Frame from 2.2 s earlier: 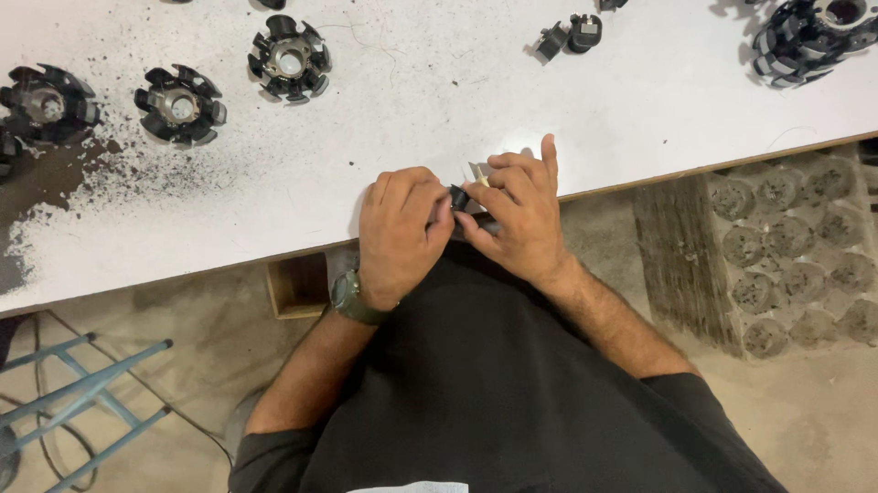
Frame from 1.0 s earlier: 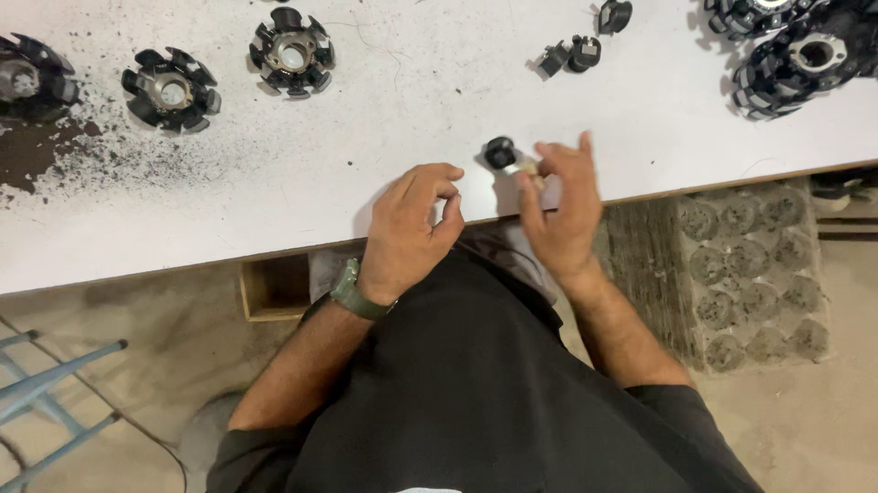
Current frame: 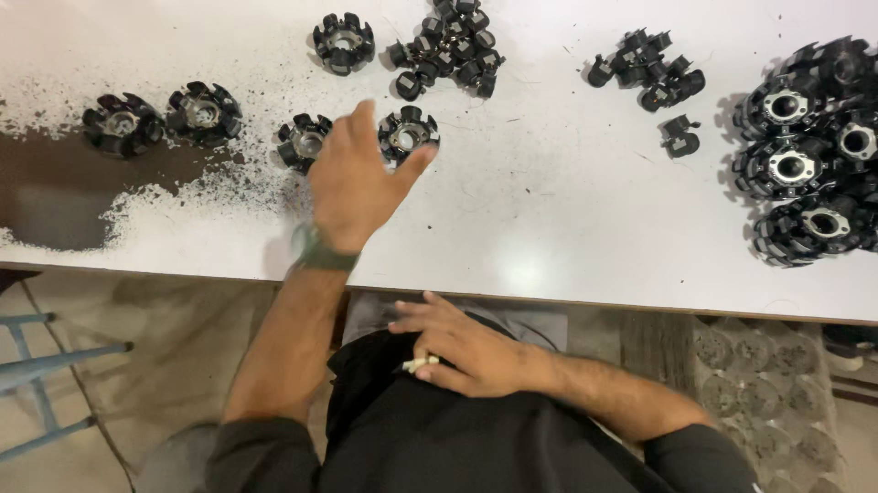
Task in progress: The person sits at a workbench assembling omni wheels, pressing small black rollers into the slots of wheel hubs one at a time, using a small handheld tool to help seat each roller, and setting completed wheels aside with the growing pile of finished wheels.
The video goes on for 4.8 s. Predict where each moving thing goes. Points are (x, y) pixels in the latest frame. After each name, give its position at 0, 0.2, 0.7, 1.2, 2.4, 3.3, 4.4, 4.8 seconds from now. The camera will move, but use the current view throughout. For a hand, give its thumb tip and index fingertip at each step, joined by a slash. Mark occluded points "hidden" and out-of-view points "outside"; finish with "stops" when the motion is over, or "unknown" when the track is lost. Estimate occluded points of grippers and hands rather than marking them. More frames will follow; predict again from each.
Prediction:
small blade with cream taped handle: (418, 363) (485, 324) (546, 286) (513, 279) (513, 293) (523, 285) (510, 282) (502, 293)
black slotted hub with metal center: (407, 137) (422, 137) (486, 277) (480, 276) (486, 278) (485, 278) (488, 282) (490, 285)
left hand: (429, 154)/(366, 105) (455, 153)/(408, 95) (495, 317)/(502, 239) (464, 264)/(466, 250) (485, 282)/(480, 275) (475, 275)/(477, 251) (478, 284)/(483, 274) (475, 275)/(478, 256)
right hand: (421, 368)/(424, 356) (480, 329)/(487, 322) (539, 295)/(560, 288) (506, 282)/(519, 273) (504, 295)/(511, 285) (514, 286)/(524, 279) (501, 284)/(510, 275) (495, 298)/(503, 289)

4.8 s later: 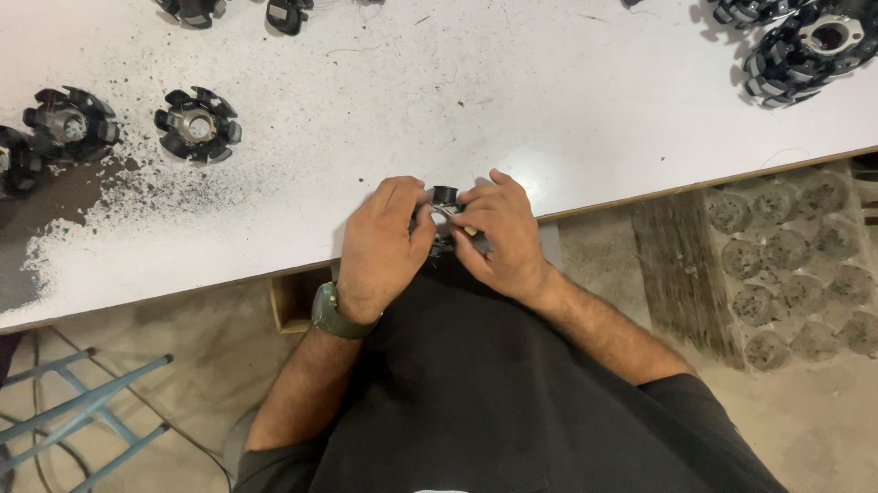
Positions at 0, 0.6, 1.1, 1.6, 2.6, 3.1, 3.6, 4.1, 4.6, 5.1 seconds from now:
small blade with cream taped handle: (460, 223) (462, 223) (454, 217) (515, 159) (497, 198) (495, 201) (487, 213) (485, 208) (482, 209) (495, 197)
black slotted hub with metal center: (442, 219) (433, 219) (425, 222) (505, 111) (570, 57) stops
black slotted hub with metal center: (198, 126) (198, 126) (198, 126) (193, 117) (453, 197) stops
left hand: (425, 212)/(422, 190) (419, 214)/(418, 199) (429, 220)/(426, 205) (250, 99)/(117, 68) (448, 205)/(437, 171) (453, 205)/(445, 182) (451, 204)/(450, 191) (457, 201)/(450, 197) (454, 202)/(445, 199) (443, 186)/(441, 173)
right hand: (457, 230)/(458, 219) (457, 226)/(459, 217) (451, 226)/(453, 216) (514, 167)/(519, 156) (487, 194)/(498, 184) (489, 201)/(495, 188) (477, 212)/(483, 200) (479, 211)/(482, 198) (479, 211)/(479, 199) (486, 196)/(493, 185)

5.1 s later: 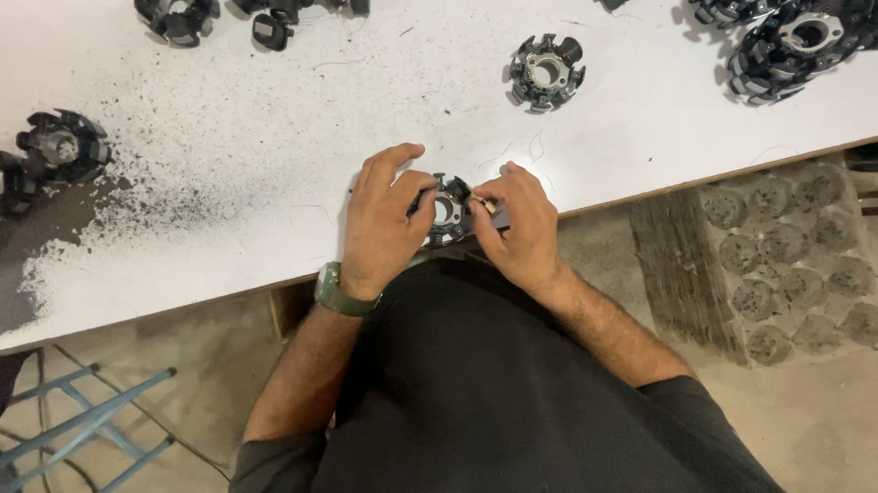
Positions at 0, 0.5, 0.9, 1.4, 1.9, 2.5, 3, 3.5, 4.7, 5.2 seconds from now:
small blade with cream taped handle: (484, 204) (479, 210) (473, 218) (459, 214) (510, 173) (526, 167) (479, 206) (476, 201) (463, 210) (473, 200)
black slotted hub with metal center: (440, 210) (451, 215) (451, 215) (449, 213) (528, 135) (533, 126) stops
black slotted hub with metal center: (177, 14) (177, 14) (177, 14) (177, 14) outside (394, 202) (436, 208) stops
left hand: (433, 194)/(430, 182) (435, 196)/(434, 183) (431, 206)/(430, 193) (437, 216)/(433, 201) (234, 21)/outside (436, 226)/(380, 165) (426, 190)/(416, 185) (434, 208)/(426, 195) (434, 205)/(426, 206) (420, 194)/(417, 177)
right hand: (476, 202)/(482, 192) (470, 210)/(476, 199) (465, 221)/(466, 206) (463, 221)/(459, 208) (510, 175)/(512, 165) (520, 171)/(528, 161) (475, 206)/(479, 197) (468, 205)/(472, 189) (461, 215)/(457, 201) (469, 200)/(468, 189)

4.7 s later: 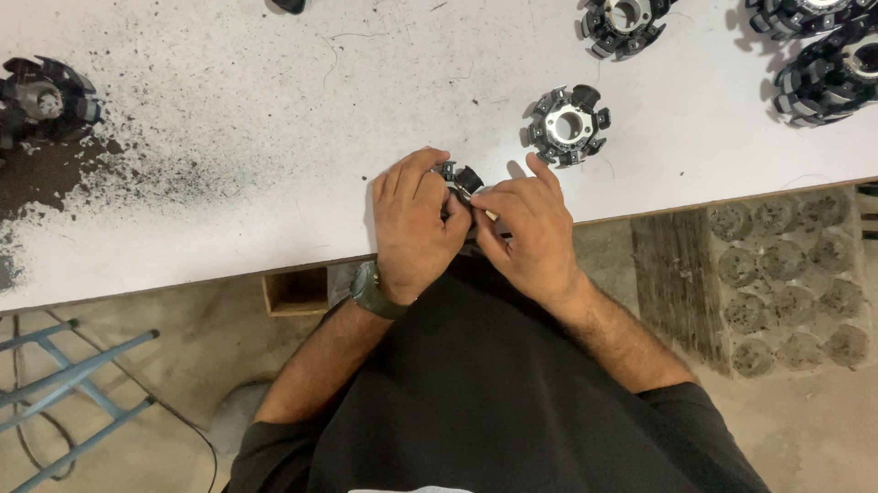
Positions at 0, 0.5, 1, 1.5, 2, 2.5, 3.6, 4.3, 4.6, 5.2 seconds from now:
small blade with cream taped handle: (481, 208) (493, 198) (491, 197) (480, 208) (478, 211) (476, 200) (693, 155) (752, 155) (760, 138) (613, 103)
black slotted hub with metal center: (453, 199) (449, 200) (448, 202) (455, 206) (457, 203) (463, 201) (579, 108) (780, 46) (781, 38) (781, 38)
left hand: (451, 198)/(442, 200) (437, 186)/(437, 168) (439, 202)/(444, 188) (439, 194)/(436, 180) (439, 205)/(438, 189) (450, 205)/(446, 188) (593, 154)/(606, 61) (779, 100)/outside outside (445, 168)/(444, 100)
right hand: (479, 212)/(477, 198) (488, 198)/(490, 187) (482, 198)/(484, 184) (471, 212)/(473, 195) (470, 209)/(470, 198) (473, 202)/(474, 193) (687, 159)/(708, 153) (753, 162)/(774, 155) (764, 145)/(785, 138) (620, 116)/(629, 103)

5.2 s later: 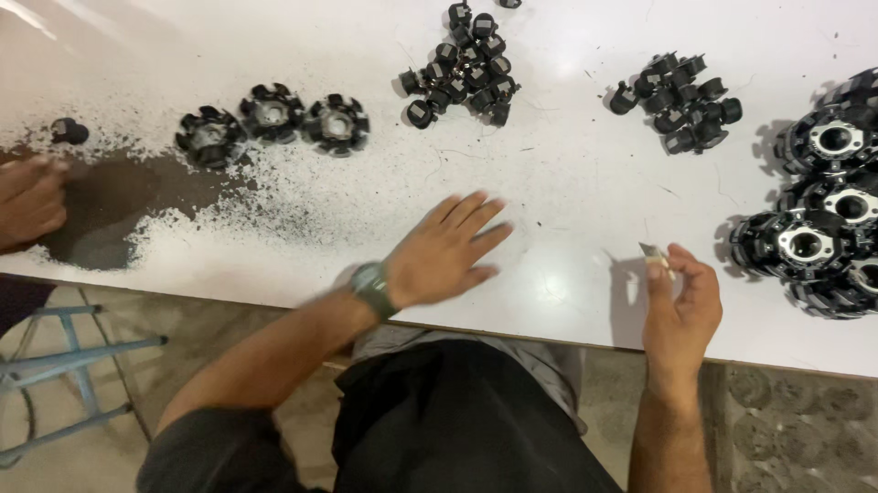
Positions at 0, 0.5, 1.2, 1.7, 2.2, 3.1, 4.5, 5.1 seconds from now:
small blade with cream taped handle: (656, 257) (470, 306) (495, 315) (399, 398) (577, 310) (531, 323) (525, 318) (539, 314)
black slotted hub with metal center: (336, 123) (381, 119) (456, 249) (388, 255) (507, 312) stops
left hand: (505, 273)/(517, 219) (419, 161)/(371, 70) (463, 284)/(460, 194) (415, 291)/(387, 203) (519, 330)/(497, 282) (501, 315)/(501, 301) (503, 305)/(497, 305) (496, 294)/(500, 278)
right hand: (660, 269)/(669, 261) (476, 316)/(476, 305) (506, 324)/(512, 315) (405, 404)/(409, 390) (573, 321)/(596, 309) (523, 325)/(535, 315) (522, 321)/(528, 314) (533, 310)/(542, 304)

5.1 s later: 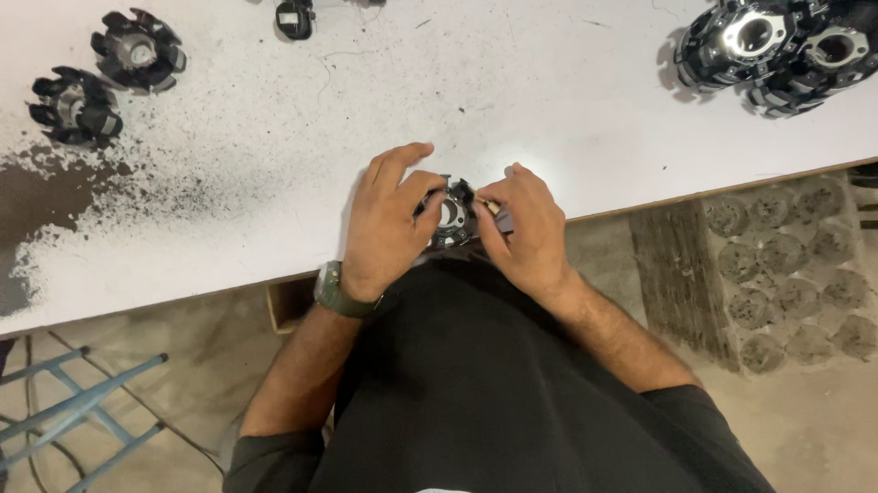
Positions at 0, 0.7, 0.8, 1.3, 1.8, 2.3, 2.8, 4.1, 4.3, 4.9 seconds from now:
small blade with cream taped handle: (488, 205) (477, 219) (477, 217) (472, 221) (551, 139) (537, 162) (520, 197) (483, 212) (476, 209) (488, 198)
black slotted hub with metal center: (447, 212) (456, 218) (456, 218) (455, 216) (544, 123) (634, 44) stops
black slotted hub with metal center: (139, 52) (139, 52) (139, 52) (139, 52) (139, 52) (307, 143) (451, 205) stops
left hand: (438, 200)/(436, 180) (437, 203)/(435, 191) (438, 204)/(435, 193) (441, 221)/(436, 202) (263, 72)/(157, 16) (340, 202)/(308, 81) (478, 236)/(451, 183) (451, 204)/(444, 204) (450, 203)/(445, 202) (450, 206)/(433, 192)
right hand: (482, 204)/(487, 193) (469, 223)/(473, 211) (468, 221)/(471, 208) (464, 221)/(467, 211) (537, 151)/(546, 139) (536, 170)/(548, 160) (518, 205)/(533, 192) (478, 216)/(480, 202) (476, 213)/(474, 202) (481, 198)/(485, 187)

